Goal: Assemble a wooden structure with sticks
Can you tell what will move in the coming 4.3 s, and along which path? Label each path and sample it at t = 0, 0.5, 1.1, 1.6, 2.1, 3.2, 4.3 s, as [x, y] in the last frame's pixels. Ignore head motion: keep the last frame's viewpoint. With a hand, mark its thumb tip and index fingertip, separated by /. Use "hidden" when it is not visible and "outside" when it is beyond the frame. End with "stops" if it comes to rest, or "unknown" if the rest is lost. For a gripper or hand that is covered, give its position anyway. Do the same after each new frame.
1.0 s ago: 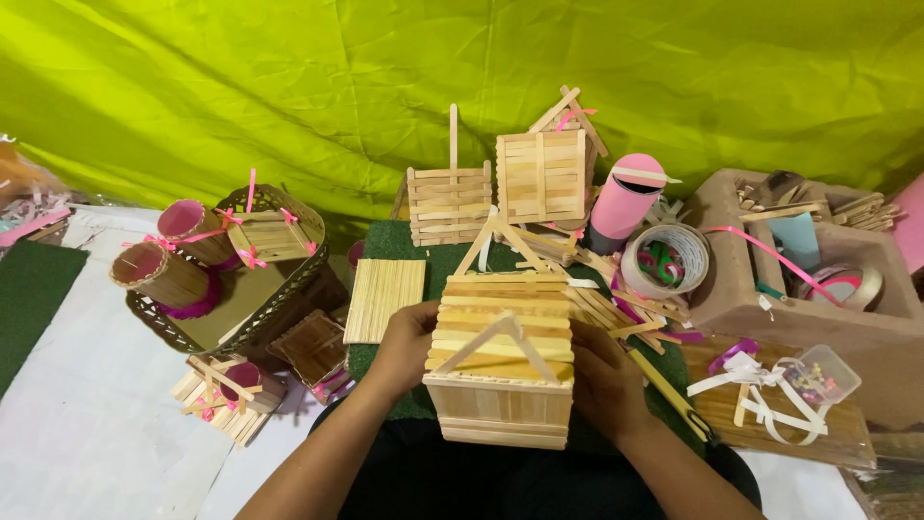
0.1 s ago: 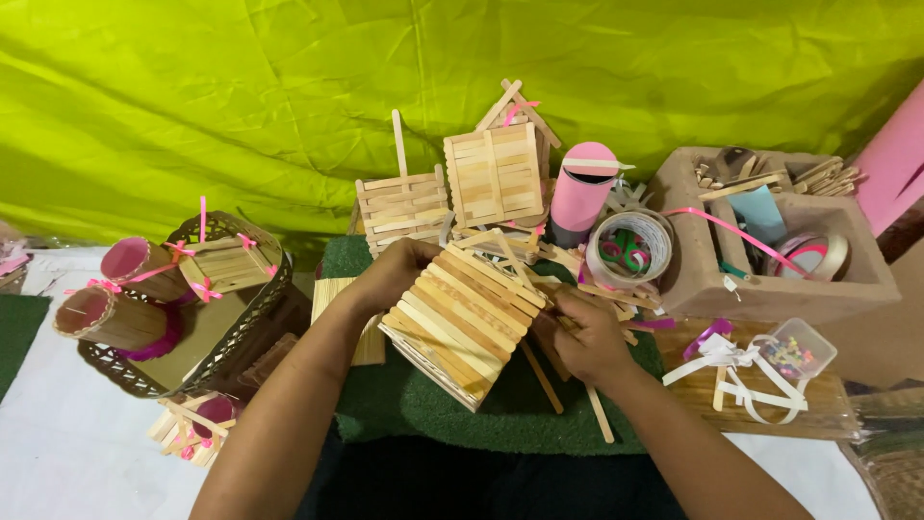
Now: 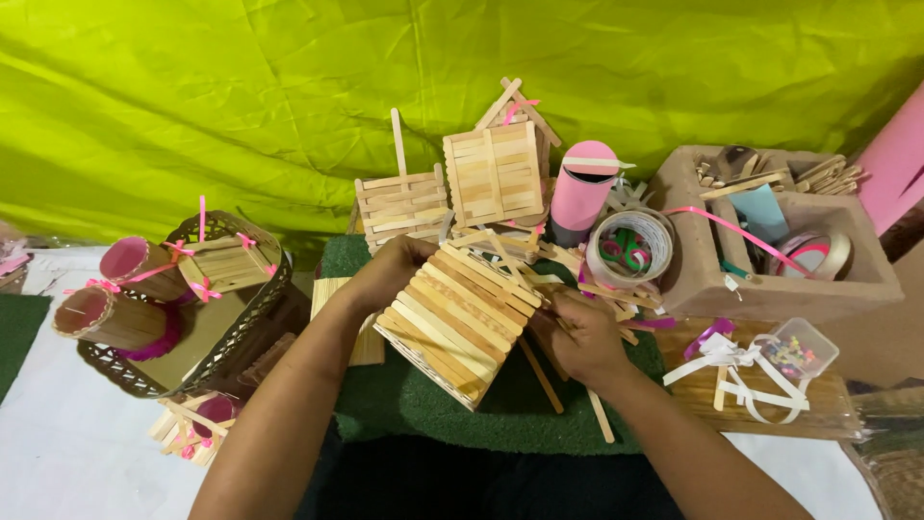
popsicle-stick house with slatted roof: [458, 321] [453, 320] [451, 323] [481, 339] [482, 334] [502, 300] [482, 295]
bunch of loose wooden sticks: [552, 344] [552, 344] [556, 304] [573, 293] [576, 299] [604, 308] [604, 308]
left hand: [456, 283]/[466, 276] [457, 280]/[462, 269] [458, 287]/[464, 271] [491, 298]/[506, 275] [477, 293]/[498, 259] [483, 365]/[421, 253] [426, 338]/[409, 257]
right hand: [539, 315]/[539, 317] [549, 290]/[546, 293] [550, 350]/[558, 312] [573, 319]/[589, 305] [572, 360]/[574, 322] [558, 324]/[566, 326] [566, 259]/[545, 259]

